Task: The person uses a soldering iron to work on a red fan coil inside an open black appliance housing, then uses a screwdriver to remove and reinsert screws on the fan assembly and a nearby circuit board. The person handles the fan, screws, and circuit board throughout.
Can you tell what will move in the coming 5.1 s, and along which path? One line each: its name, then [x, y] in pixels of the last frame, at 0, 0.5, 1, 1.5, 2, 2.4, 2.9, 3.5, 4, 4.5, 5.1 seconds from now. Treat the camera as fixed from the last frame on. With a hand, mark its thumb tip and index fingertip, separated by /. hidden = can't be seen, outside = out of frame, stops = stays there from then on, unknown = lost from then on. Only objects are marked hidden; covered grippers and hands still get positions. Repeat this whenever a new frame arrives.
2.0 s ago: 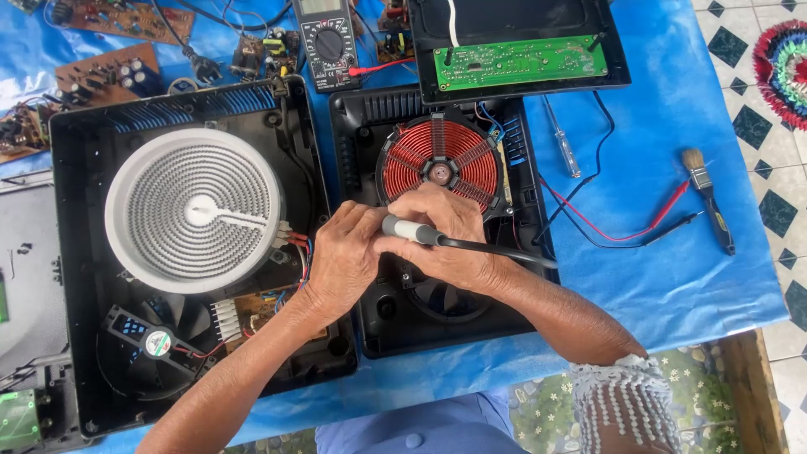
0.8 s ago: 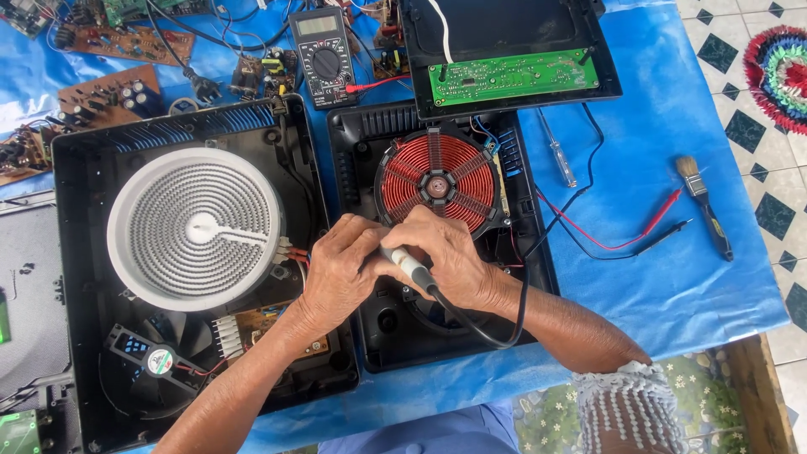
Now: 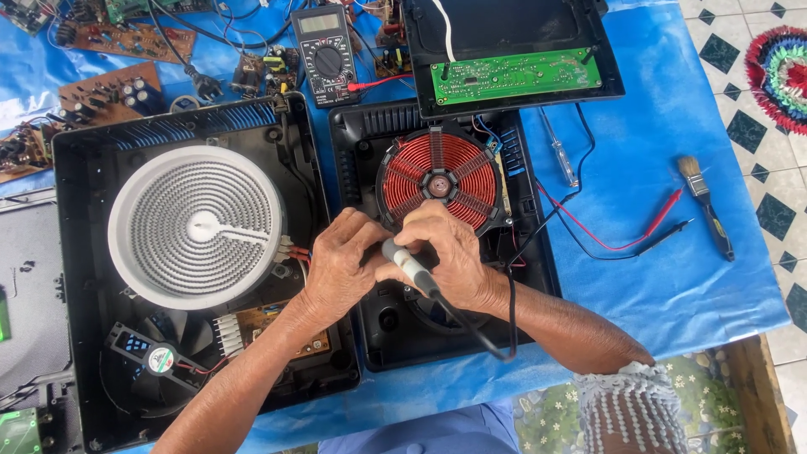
grey and white soldering iron: [407, 264] [408, 264] [416, 258] [411, 260] [401, 245] [422, 232] [428, 222] [428, 243] [430, 241] [424, 252] [420, 242]
left hand: [396, 241]/[389, 242] [381, 230]/[379, 241] [396, 232]/[390, 237] [384, 228]/[383, 239] [388, 233]/[382, 235] [390, 232]/[389, 229] stops
right hand: [380, 263]/[389, 235] [380, 256]/[368, 244] [381, 264]/[371, 239] [379, 262]/[388, 230] [383, 248]/[375, 229] [381, 242]/[390, 224] [398, 232]/[390, 218] [392, 246]/[387, 233] [387, 244]/[395, 222] [392, 250]/[384, 240] [398, 245]/[384, 230]

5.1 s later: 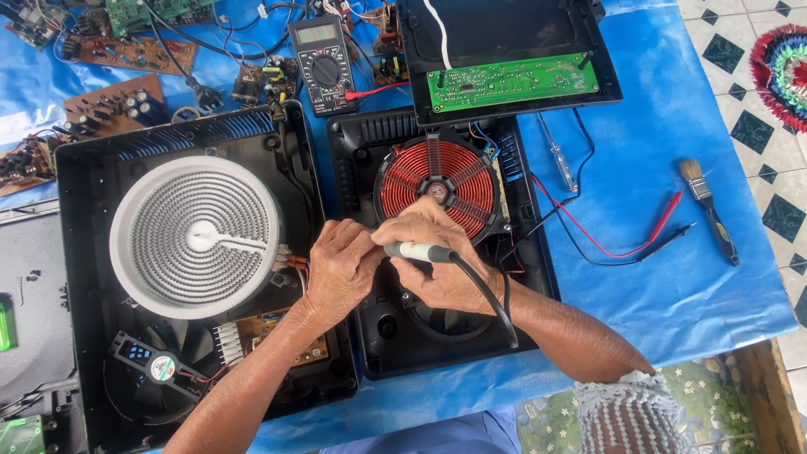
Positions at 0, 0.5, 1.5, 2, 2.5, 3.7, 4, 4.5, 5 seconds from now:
grey and white soldering iron: [414, 251] [417, 262] [416, 261] [418, 279] [420, 280] [757, 143] [794, 156] [714, 199] [698, 193]
left hand: [390, 244]/[379, 253] [389, 244]/[379, 250] [392, 245]/[380, 248] [390, 242]/[380, 250] [388, 240]/[377, 251] [399, 245]/[394, 235] [400, 248]/[398, 240] [417, 447]/[398, 383] unknown
right hand: [392, 253]/[376, 239] [381, 258]/[375, 240] [376, 261]/[377, 236] [380, 267]/[376, 248] [378, 267]/[374, 255] [712, 122]/[726, 117] [758, 142]/[775, 132] [667, 178]/[682, 167] [660, 172]/[665, 168]

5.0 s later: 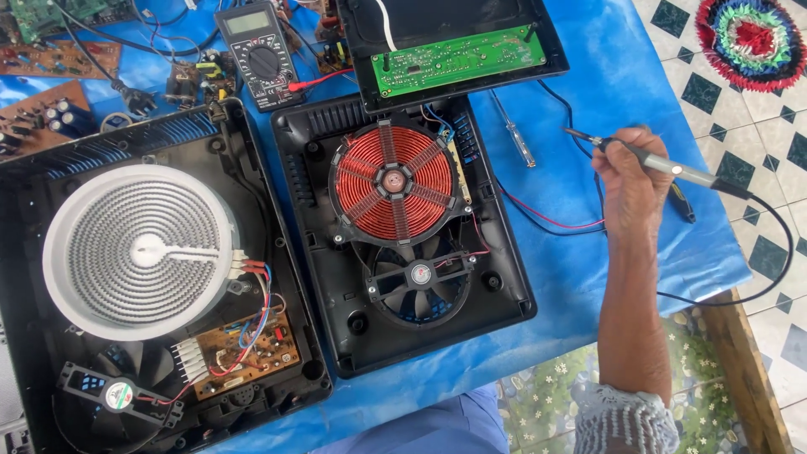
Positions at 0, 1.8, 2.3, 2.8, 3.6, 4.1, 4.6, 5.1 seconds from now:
grey and white soldering iron: [649, 160] [561, 131] [566, 117] stops
clear-handled tester screwdriver: [513, 131] [513, 131] [513, 131] [511, 138] [513, 145] [503, 148] [505, 150] [513, 152]
right hand: [612, 143]/[617, 138] [611, 167]/[584, 149] [551, 166]/[548, 151] [525, 160]/[537, 160] [514, 138]/[518, 134] [503, 142]/[510, 137] [508, 145]/[516, 141] [522, 148]/[528, 145]

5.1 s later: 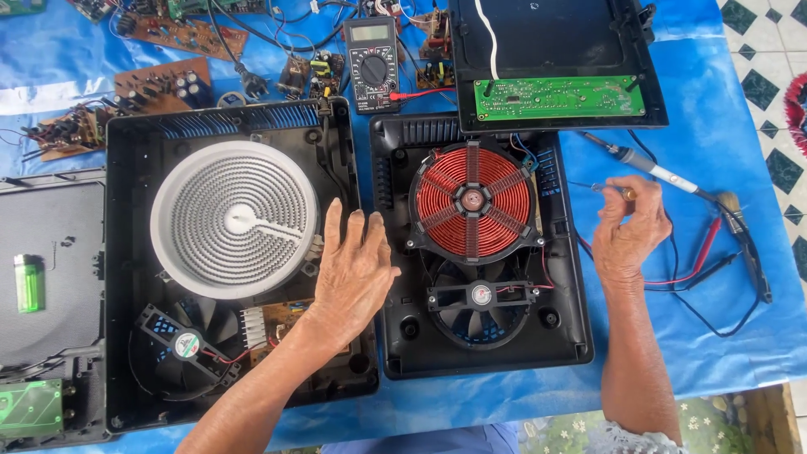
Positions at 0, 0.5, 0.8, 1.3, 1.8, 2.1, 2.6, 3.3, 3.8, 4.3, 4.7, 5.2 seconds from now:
clear-handled tester screwdriver: [605, 189] [602, 190] [606, 191] [606, 194] [614, 192] [608, 193] [606, 192] [609, 192] [671, 192] [681, 195] stops
left hand: [394, 273]/[374, 249] [386, 261]/[373, 257] [368, 250]/[371, 256] [368, 246]/[373, 252] [369, 248]/[373, 252] [397, 261]/[380, 234] outside [467, 294]/[464, 290] [452, 268]/[453, 260] [438, 272]/[436, 253] [434, 273]/[431, 251] [431, 271]/[425, 251]
right hand: [610, 188]/[614, 185] [613, 183]/[614, 186] [617, 183]/[616, 185] [615, 187]/[626, 188] [627, 189]/[632, 187] [619, 194]/[619, 189] [622, 194]/[623, 186] [615, 186]/[619, 188] [684, 181]/[693, 187] [684, 183]/[696, 182] stops

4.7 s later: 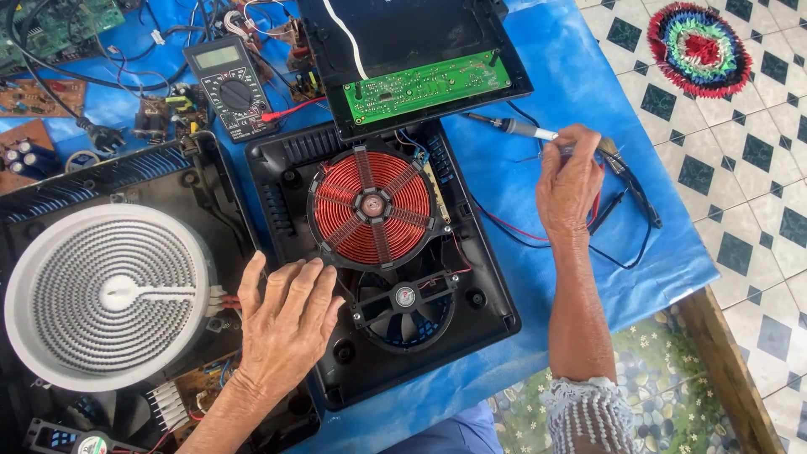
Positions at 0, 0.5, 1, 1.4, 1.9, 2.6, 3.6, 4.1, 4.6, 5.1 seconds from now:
clear-handled tester screwdriver: [552, 154] [555, 153] [551, 150] [539, 154] [555, 153] [533, 156] [557, 155] [535, 160] stops
left hand: [338, 292]/[329, 270] [336, 290]/[324, 271] [335, 291]/[323, 272] [336, 291]/[324, 273] [333, 287]/[322, 274] [331, 290]/[319, 275] [333, 291]/[321, 276] [219, 301]/[228, 236] [238, 281]/[235, 238] [239, 278]/[227, 230]
right hand: [556, 139]/[566, 137] [555, 141]/[566, 138] [552, 138]/[563, 136] [537, 144]/[542, 145] [560, 144]/[570, 141] [532, 145]/[542, 147] [565, 138]/[575, 140] [550, 163]/[561, 155] [555, 149]/[563, 152] [556, 146]/[564, 149]

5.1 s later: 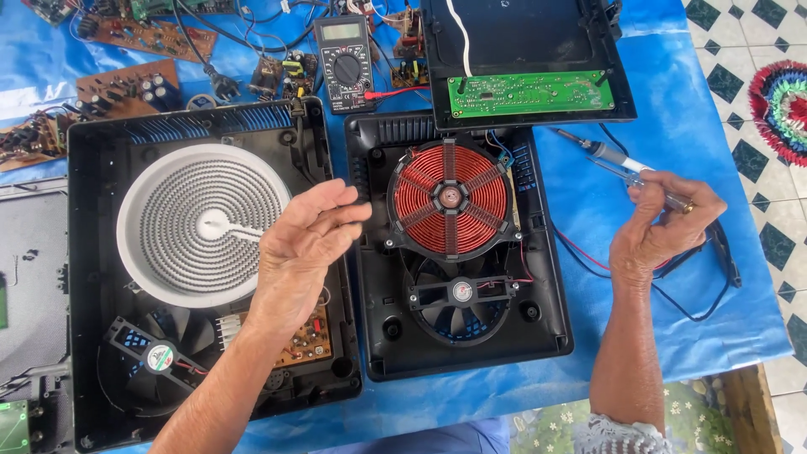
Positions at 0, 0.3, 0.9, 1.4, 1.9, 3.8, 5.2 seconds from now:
clear-handled tester screwdriver: [641, 184] [638, 184] [635, 185] [633, 184] [630, 184] outside hidden
left hand: [344, 233]/[342, 188] [323, 223]/[331, 187] [330, 224]/[323, 193] [313, 199]/[314, 175] [383, 254]/[378, 204] [390, 275]/[395, 250] [385, 276]/[388, 257]
right hand: [666, 178]/[673, 182] [662, 177]/[671, 181] [657, 178]/[666, 183] [654, 178]/[665, 181] [649, 176]/[662, 179] outside unknown

